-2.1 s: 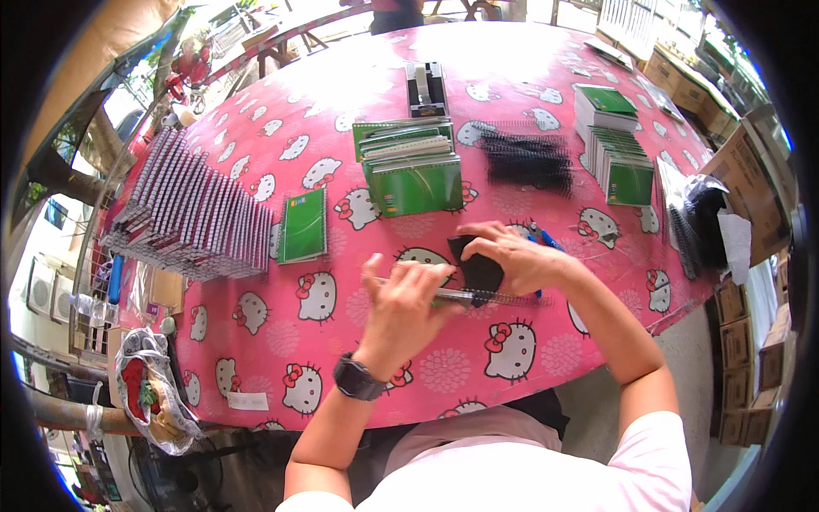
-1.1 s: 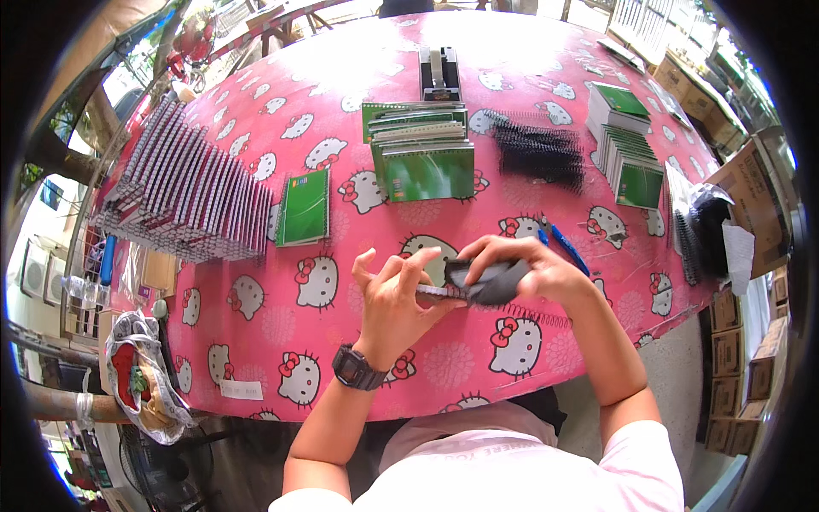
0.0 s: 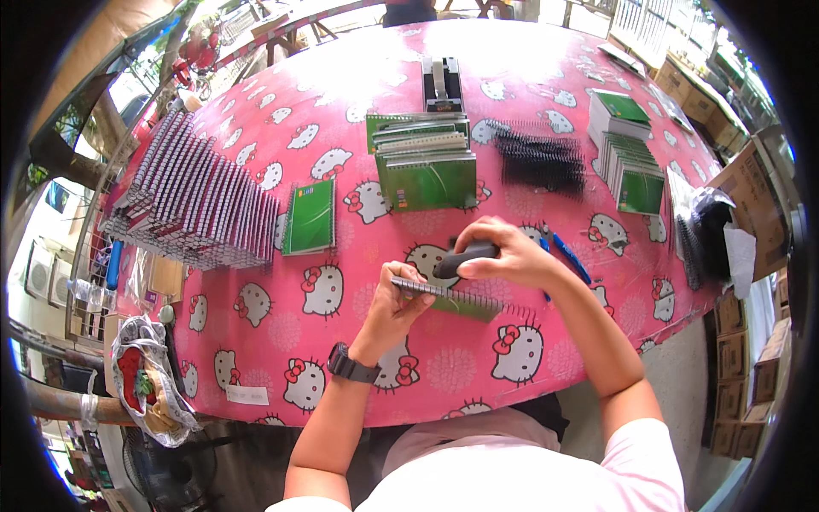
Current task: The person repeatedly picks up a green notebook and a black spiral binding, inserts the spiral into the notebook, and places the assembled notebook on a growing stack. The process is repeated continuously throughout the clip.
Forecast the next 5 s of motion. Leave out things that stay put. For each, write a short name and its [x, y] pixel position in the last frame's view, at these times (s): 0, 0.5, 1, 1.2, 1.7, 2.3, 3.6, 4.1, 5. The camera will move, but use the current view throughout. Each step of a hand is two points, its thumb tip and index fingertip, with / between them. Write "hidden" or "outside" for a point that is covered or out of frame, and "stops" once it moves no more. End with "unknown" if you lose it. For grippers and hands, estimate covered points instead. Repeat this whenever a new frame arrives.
black rubber pad: [463, 260] [491, 237] stops
green notebook: [445, 301] [448, 300] [448, 302] [445, 302] [306, 209] stops
green notebook: [431, 183] [431, 183] [431, 183] [431, 183] [433, 185] [414, 261] [437, 274] [434, 274] [425, 277]
black spiral binding coil: [466, 298] [447, 279] [455, 287] [439, 283] [325, 205] [322, 213] stops
black spiral binding coil: hidden hidden hidden hidden hidden hidden [534, 256] [525, 257] [510, 289]
left hand: [432, 298]/[411, 278] [439, 288]/[427, 269] [441, 295]/[431, 284] [427, 284]/[411, 267] [293, 238]/[280, 229] [382, 246]/[366, 210] [445, 275]/[452, 263] [446, 275]/[450, 265] [478, 289]/[475, 272]
right hand: [464, 280]/[454, 262] [433, 297]/[440, 264] [428, 301]/[449, 275] [424, 307]/[438, 264] [471, 194]/[468, 177] [443, 253]/[447, 238] [513, 260]/[509, 249] [509, 268]/[504, 255] [492, 249]/[498, 207]

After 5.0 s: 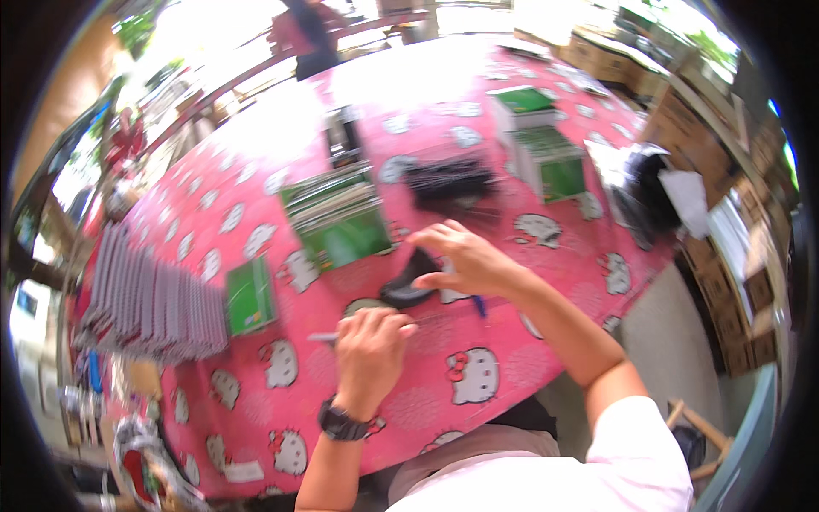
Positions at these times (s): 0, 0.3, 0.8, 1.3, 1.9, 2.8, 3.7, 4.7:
black rubber pad: [411, 280] [412, 288] [406, 313] [397, 311] [411, 313] [393, 294] [415, 274] [419, 261]
green notebook: [358, 334] [369, 340] [357, 339] [373, 342] [386, 334] [374, 333] [382, 321] [389, 334]
black spiral binding coil: [445, 322] [443, 331] [437, 339] [443, 338] [437, 331] [406, 332] [368, 298] [380, 310]
left hand: [415, 330]/[407, 315] [405, 336]/[394, 323] [382, 345]/[367, 335] [398, 343]/[363, 294] [375, 336]/[353, 311] [331, 325]/[323, 299] [323, 308]/[327, 296] [339, 316]/[341, 307]
right hand: [421, 287]/[416, 245] [404, 316]/[402, 268] [408, 320]/[401, 312] [419, 317]/[404, 309] [419, 308]/[405, 305] [397, 301]/[385, 300] [405, 279]/[409, 250] [358, 308]/[351, 299]

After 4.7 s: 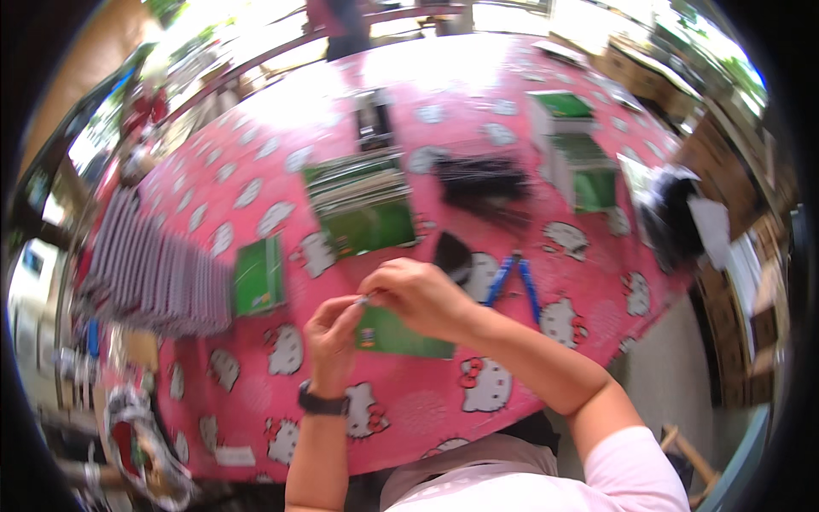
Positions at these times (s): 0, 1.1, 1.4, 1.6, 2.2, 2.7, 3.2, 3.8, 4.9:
black rubber pad: [452, 256] [452, 256] [452, 256] [452, 256] [452, 256] [452, 256] [452, 256] [452, 256] [424, 303]
green notebook: [404, 332] [390, 333] [256, 269] [258, 275] stops
green notebook: [370, 227] [370, 227] [370, 227] [370, 227] [368, 221] [354, 297] [345, 294] [347, 306] [366, 309]
black spiral binding coil: [397, 305] [385, 298] [348, 289] [325, 284] [271, 270] stops
black spiral binding coil: hidden hidden hidden hidden [503, 205] [443, 258] [432, 268] [430, 285] [458, 332]
left hand: [352, 306]/[355, 297] [347, 293]/[349, 288] [239, 225]/[245, 224] [271, 235]/[262, 221] [363, 213]/[359, 201] [351, 298]/[364, 283] [379, 291]/[372, 282] [396, 298]/[385, 282] [397, 319]/[379, 299]
right hand: [374, 301]/[368, 290] [379, 304]/[377, 269] [427, 290]/[419, 254] [430, 259]/[431, 237] [482, 213]/[483, 204] [433, 259]/[419, 237] [418, 277]/[404, 264] [406, 293]/[388, 266] [433, 291]/[412, 293]

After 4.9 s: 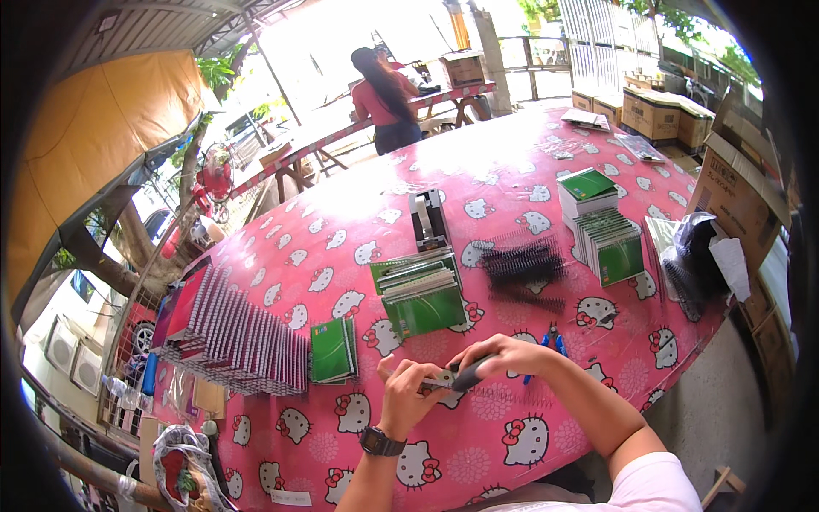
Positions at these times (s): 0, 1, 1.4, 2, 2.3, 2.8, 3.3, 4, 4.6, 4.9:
black rubber pad: [471, 374] [459, 372] [456, 366] [453, 370] [486, 327] stops
green notebook: [426, 380] [437, 383] [443, 384] [462, 383] [466, 388] [484, 394] [473, 391] stops
black spiral binding coil: [500, 397] [488, 394] [478, 390] [482, 387] [483, 388] [473, 382] [466, 369] stops
left hand: [452, 389]/[437, 373] [423, 380]/[412, 358] [426, 379]/[419, 363] [432, 376]/[431, 357] [435, 374]/[437, 356] [455, 382]/[454, 369] [449, 375]/[450, 362] [442, 368]/[443, 357] [443, 368]/[443, 359] [450, 373]/[447, 367]
right hand: [479, 365]/[464, 367] [461, 373]/[453, 369] [459, 370]/[455, 364] [463, 370]/[460, 359] [457, 374]/[458, 339] [450, 417]/[444, 361] [455, 398]/[446, 352] [453, 365]/[449, 345] [451, 367]/[453, 353] [449, 372]/[456, 361]

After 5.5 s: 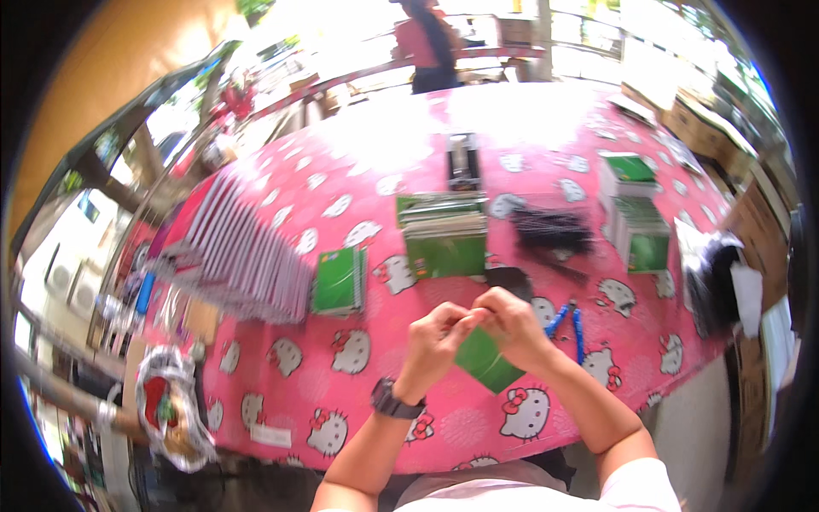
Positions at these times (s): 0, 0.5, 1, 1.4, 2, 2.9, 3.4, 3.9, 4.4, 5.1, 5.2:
black rubber pad: [508, 282] [508, 282] [508, 282] [508, 282] [508, 282] [508, 282] [508, 282] [524, 282] [504, 304] [506, 310] [507, 317]
green notebook: [490, 357] [330, 281] [321, 274] [332, 279] stops
green notebook: [448, 255] [448, 255] [448, 255] [448, 255] [441, 240] [446, 307] [447, 310] [445, 310] [445, 312] [461, 326] [459, 328]
black spiral binding coil: [398, 294] [354, 281] [338, 272] [350, 276] stops
black spiral binding coil: hidden hidden hidden [560, 258] [560, 247] [515, 304] [513, 312] [514, 317] [518, 331] [529, 347] [527, 349]
left hand: [473, 318]/[468, 320] [297, 300]/[290, 293] [350, 291]/[328, 273] [451, 247]/[446, 224] [426, 227]/[419, 212] [462, 311]/[457, 305] [463, 311]/[458, 300] [479, 323]/[473, 312] [474, 318]/[471, 308] [471, 337]/[464, 315] [470, 337]/[461, 298]
right hand: [475, 316]/[478, 311] [477, 326]/[481, 282] [517, 286]/[521, 269] [546, 266]/[551, 260] [547, 259]/[544, 234] [490, 308]/[486, 299] [491, 313]/[480, 290] [507, 307]/[507, 264] [496, 339]/[494, 276] [489, 325]/[489, 311] [492, 324]/[488, 309]

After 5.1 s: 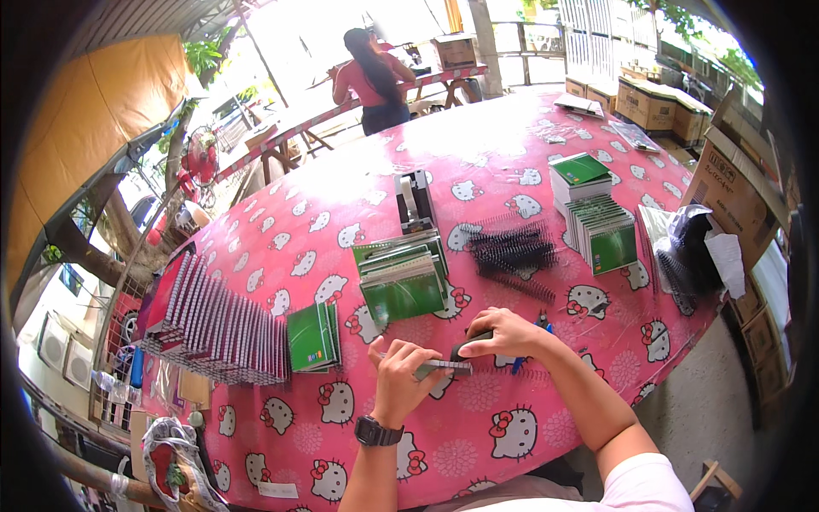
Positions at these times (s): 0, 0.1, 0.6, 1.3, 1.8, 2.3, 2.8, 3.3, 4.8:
black rubber pad: [471, 344] [471, 351] [467, 351] [458, 337] [453, 342] [451, 324] stops
green notebook: [430, 367] [428, 369] [439, 367] [454, 368] [462, 373] [461, 371] [451, 377] [440, 385] [303, 342]
green notebook: [404, 297] [404, 297] [404, 297] [404, 297] [404, 297] [404, 297] [404, 297] [404, 297] [401, 347]
black spiral binding coil: [507, 371] [504, 374] [490, 371] [482, 365] [474, 365] [449, 349] [457, 363] [446, 372] [319, 337]
left hand: [448, 372]/[436, 353] [447, 373]/[430, 338] [433, 365]/[411, 334] [417, 356]/[412, 340] [421, 355]/[419, 339] [433, 352]/[429, 342] [447, 366]/[440, 357] [406, 340]/[404, 342] [411, 342]/[411, 331]
right hand: [461, 359]/[461, 344] [462, 358]/[460, 343] [463, 357]/[457, 348] [457, 342]/[456, 338] [451, 347]/[452, 337] [441, 362]/[440, 339] [441, 373]/[456, 357] [444, 363]/[448, 331] [510, 291]/[504, 276]

